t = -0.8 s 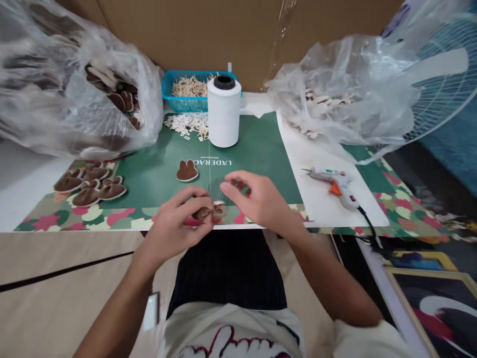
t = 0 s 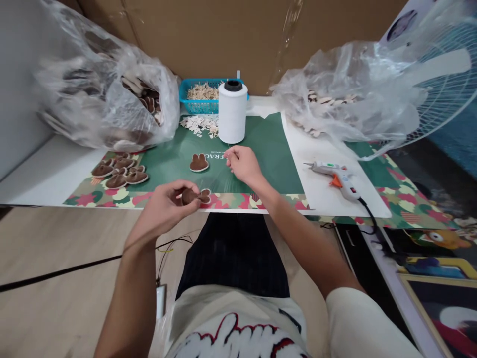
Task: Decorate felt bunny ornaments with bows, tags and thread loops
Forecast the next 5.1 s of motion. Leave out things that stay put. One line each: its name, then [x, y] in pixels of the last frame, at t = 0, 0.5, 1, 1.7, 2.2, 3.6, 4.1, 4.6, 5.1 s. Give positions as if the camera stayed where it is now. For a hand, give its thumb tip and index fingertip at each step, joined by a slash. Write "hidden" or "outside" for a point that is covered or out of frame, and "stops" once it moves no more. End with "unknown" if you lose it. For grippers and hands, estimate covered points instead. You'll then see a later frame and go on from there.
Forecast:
brown felt bunny ornament: [195, 197] [200, 210] [122, 206] [220, 190] [221, 188] [254, 219] [259, 243] [252, 276] [257, 239]
strand of white thread: [222, 162] [235, 171] [246, 159] [251, 172] [253, 174] [250, 188] [254, 208] [259, 227] [262, 208]
left hand: [203, 199]/[199, 193] [208, 215]/[203, 210] [134, 202]/[115, 209] [228, 194]/[228, 188] [227, 197]/[226, 186] [255, 224]/[258, 221] [269, 254]/[261, 249] [277, 286]/[274, 283] [279, 251]/[271, 250]
right hand: [228, 153]/[224, 161] [246, 152]/[239, 157] [258, 147]/[254, 151] [237, 197]/[227, 190] [237, 197]/[227, 191] [280, 233]/[279, 229] [264, 295]/[253, 295] [276, 312]/[262, 317] [278, 273]/[272, 267]

